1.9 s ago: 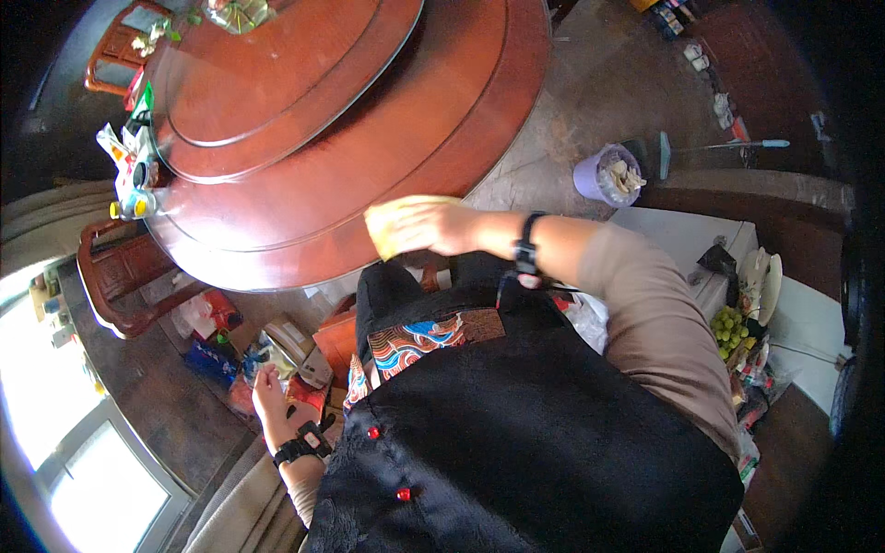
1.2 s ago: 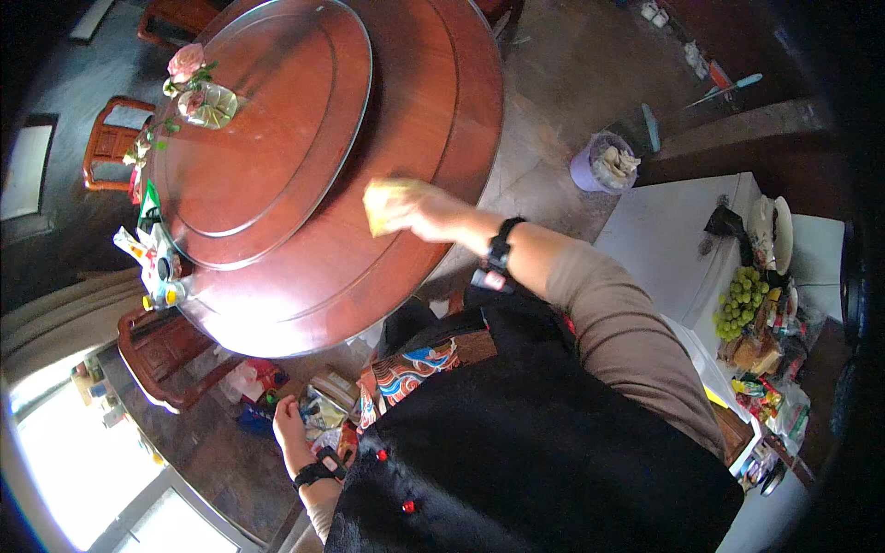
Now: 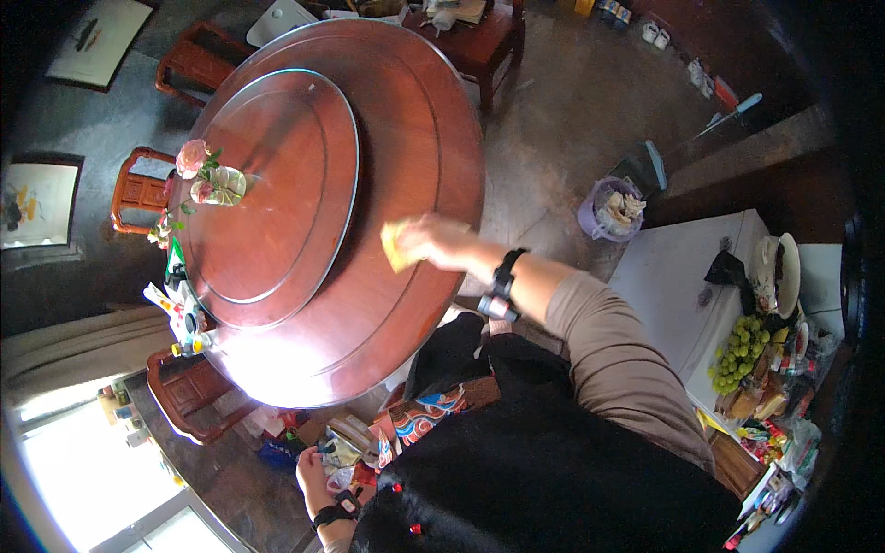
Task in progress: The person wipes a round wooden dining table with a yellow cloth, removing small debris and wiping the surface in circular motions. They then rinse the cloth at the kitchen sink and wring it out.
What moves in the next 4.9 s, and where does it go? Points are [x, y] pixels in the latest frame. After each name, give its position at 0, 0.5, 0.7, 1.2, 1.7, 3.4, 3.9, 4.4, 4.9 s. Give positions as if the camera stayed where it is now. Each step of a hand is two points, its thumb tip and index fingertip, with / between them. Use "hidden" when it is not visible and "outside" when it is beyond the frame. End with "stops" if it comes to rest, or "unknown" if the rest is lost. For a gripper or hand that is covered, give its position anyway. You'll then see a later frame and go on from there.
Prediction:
yellow cleaning cloth: [400, 245] [395, 244] [409, 185] [415, 219] [458, 60] [324, 163] [314, 220] [298, 64] [322, 197]
left hand: [315, 453]/[314, 447] [279, 402]/[280, 396] [298, 410]/[299, 405] [361, 394]/[358, 392] [391, 420]/[390, 417] [357, 277]/[321, 288] [360, 267]/[323, 285] [362, 269]/[324, 288] [365, 278]/[326, 294]
right hand: [414, 246]/[406, 244] [400, 254]/[391, 255] [424, 181]/[415, 183] [419, 222]/[406, 227] [455, 57]/[448, 60] [338, 149]/[327, 156] [321, 221]/[311, 231] [295, 65]/[298, 66] [340, 195]/[322, 205]

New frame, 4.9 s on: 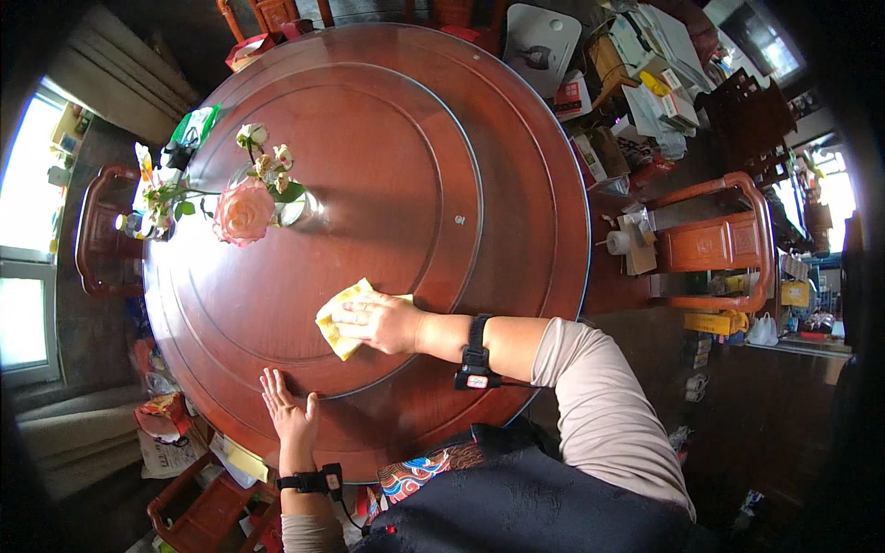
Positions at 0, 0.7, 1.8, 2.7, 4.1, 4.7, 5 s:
yellow cleaning cloth: [348, 317] [380, 242] [348, 161] [400, 88] [449, 329] [432, 321] [450, 299]
round glass-topped lazy Susan: [326, 228] [322, 224] [330, 224] [354, 213] stops
left hand: [312, 394]/[273, 370] [298, 395]/[262, 372] [286, 387]/[241, 392] [288, 390]/[241, 393] [278, 370]/[236, 376] [266, 420]/[241, 416] [292, 445]/[270, 435]
right hand: [361, 339]/[341, 326] [403, 235]/[389, 236] [363, 168]/[350, 159] [429, 84]/[422, 81] [457, 338]/[450, 333] [438, 342]/[430, 335] [457, 316]/[444, 307]

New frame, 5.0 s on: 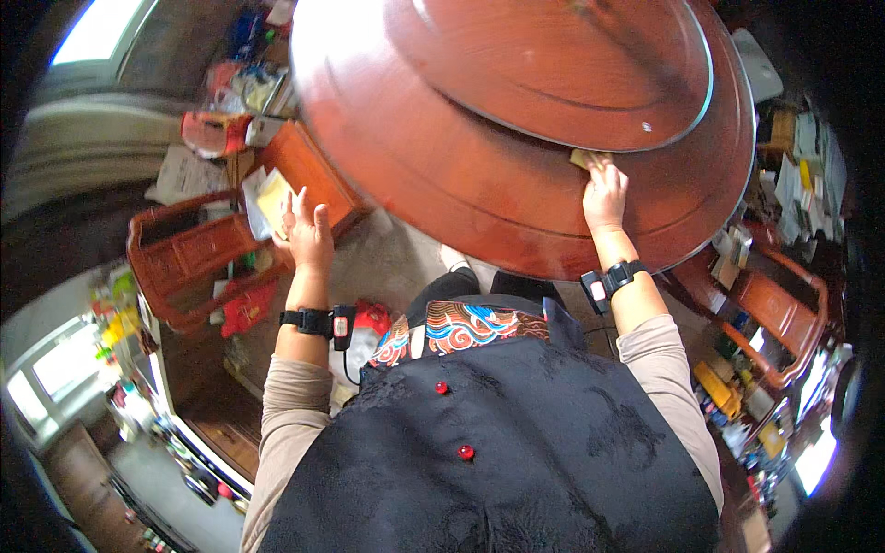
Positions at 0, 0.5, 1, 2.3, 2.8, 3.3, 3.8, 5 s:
yellow cleaning cloth: [586, 159] [502, 133] [469, 144] [415, 214] [305, 269] [233, 311] [190, 340] [140, 359]
left hand: [325, 208]/[302, 191] [319, 284]/[306, 276] [300, 339]/[297, 338] [221, 376]/[225, 375] [215, 402]/[218, 400] [192, 408]/[195, 407] [179, 414]/[180, 412] [134, 372]/[132, 368]
right hand: [582, 178]/[575, 162] [503, 156]/[488, 148] [488, 166]/[470, 162] [414, 210]/[411, 212] [321, 283]/[323, 282] [305, 295]/[307, 294] [186, 337]/[189, 335] [135, 354]/[138, 357]

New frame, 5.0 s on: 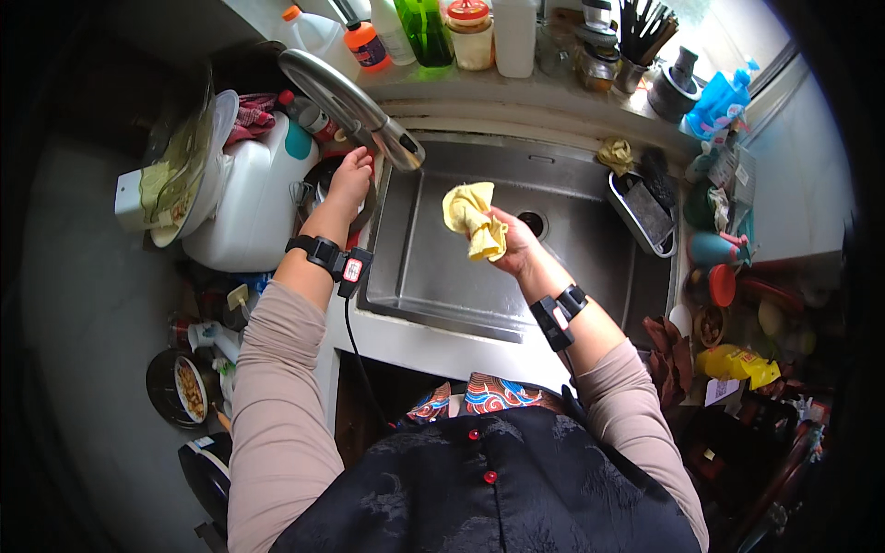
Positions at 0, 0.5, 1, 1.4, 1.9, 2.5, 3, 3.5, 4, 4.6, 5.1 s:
yellow cleaning cloth: [474, 220] [451, 206] [452, 202] [447, 216] [446, 216] [445, 220] [437, 228] [456, 216] [457, 223] [448, 227] [451, 215]
left hand: [369, 164]/[367, 146] [388, 132]/[370, 112] [391, 129]/[375, 106] [423, 165]/[418, 150] [421, 202]/[426, 206] [437, 198]/[435, 196] [429, 196]/[433, 201] [423, 208]/[419, 200] [435, 204]/[434, 194] [445, 214]/[444, 205] [430, 194]/[435, 201]
right hand: [489, 204]/[468, 206] [464, 188]/[444, 188] [465, 190]/[445, 192] [457, 191]/[440, 192] [460, 188]/[444, 193] [450, 194]/[447, 199] [439, 194]/[435, 199] [478, 189]/[473, 192] [469, 195]/[457, 206] [457, 193]/[452, 203] [475, 187]/[454, 188]

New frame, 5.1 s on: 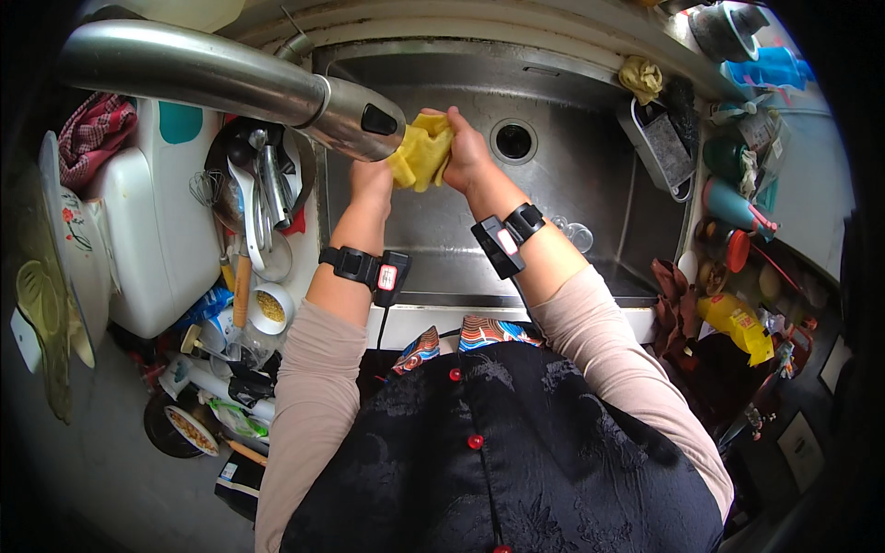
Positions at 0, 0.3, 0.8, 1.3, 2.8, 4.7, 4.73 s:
yellow cleaning cloth: [420, 151] [416, 156] [411, 134] [407, 148] [408, 155] [583, 199] [601, 216]
left hand: [389, 130]/[394, 132] [397, 129]/[385, 125] [409, 150]/[399, 131] [387, 134]/[385, 126] [386, 124]/[403, 128] [422, 169]/[425, 164] [420, 170]/[422, 167]
right hand: [449, 109]/[418, 112] [426, 124]/[421, 108] [426, 121]/[409, 115] [416, 122]/[399, 127] [427, 118]/[396, 132] [567, 180]/[576, 189] [590, 183]/[603, 198]

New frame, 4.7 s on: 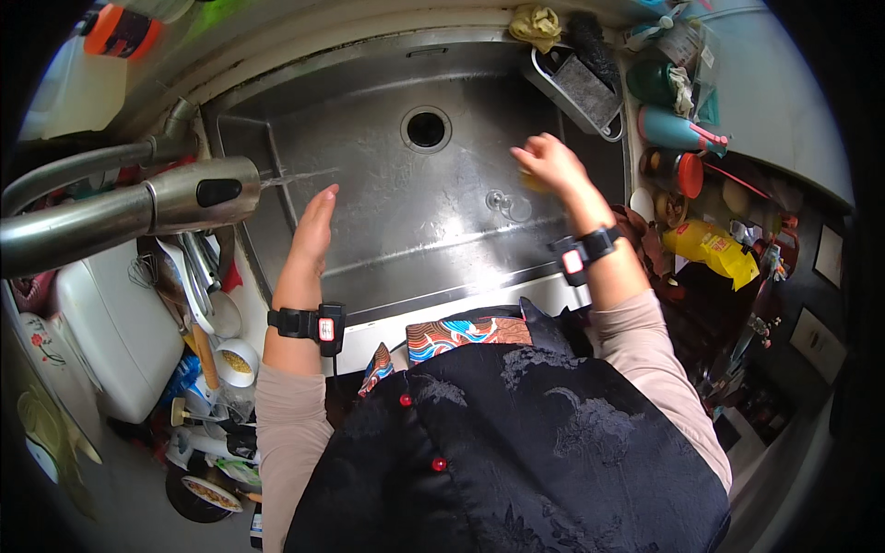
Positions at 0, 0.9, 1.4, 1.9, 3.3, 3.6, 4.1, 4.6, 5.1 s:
yellow cleaning cloth: [532, 180] [427, 194] [347, 139] [335, 171] [322, 197] [319, 189] [325, 186] [323, 181] [328, 195]
small clear glass cup: [507, 205] [379, 181] [321, 185] [328, 195] [324, 206] [323, 199] [330, 193] [325, 190] [329, 200]
left hand: [332, 191]/[337, 185] [371, 212]/[343, 162] [343, 201]/[318, 173] [351, 212]/[328, 176] [337, 222]/[330, 185] [337, 217]/[331, 183] [334, 210]/[326, 175] [341, 199]/[321, 165] [344, 216]/[338, 177]
right hand: [511, 150]/[530, 160] [397, 176]/[410, 175] [336, 137]/[345, 136] [335, 174]/[334, 158] [343, 200]/[316, 186] [324, 185]/[314, 173] [336, 178]/[329, 174] [334, 174]/[333, 176] [347, 189]/[332, 183]

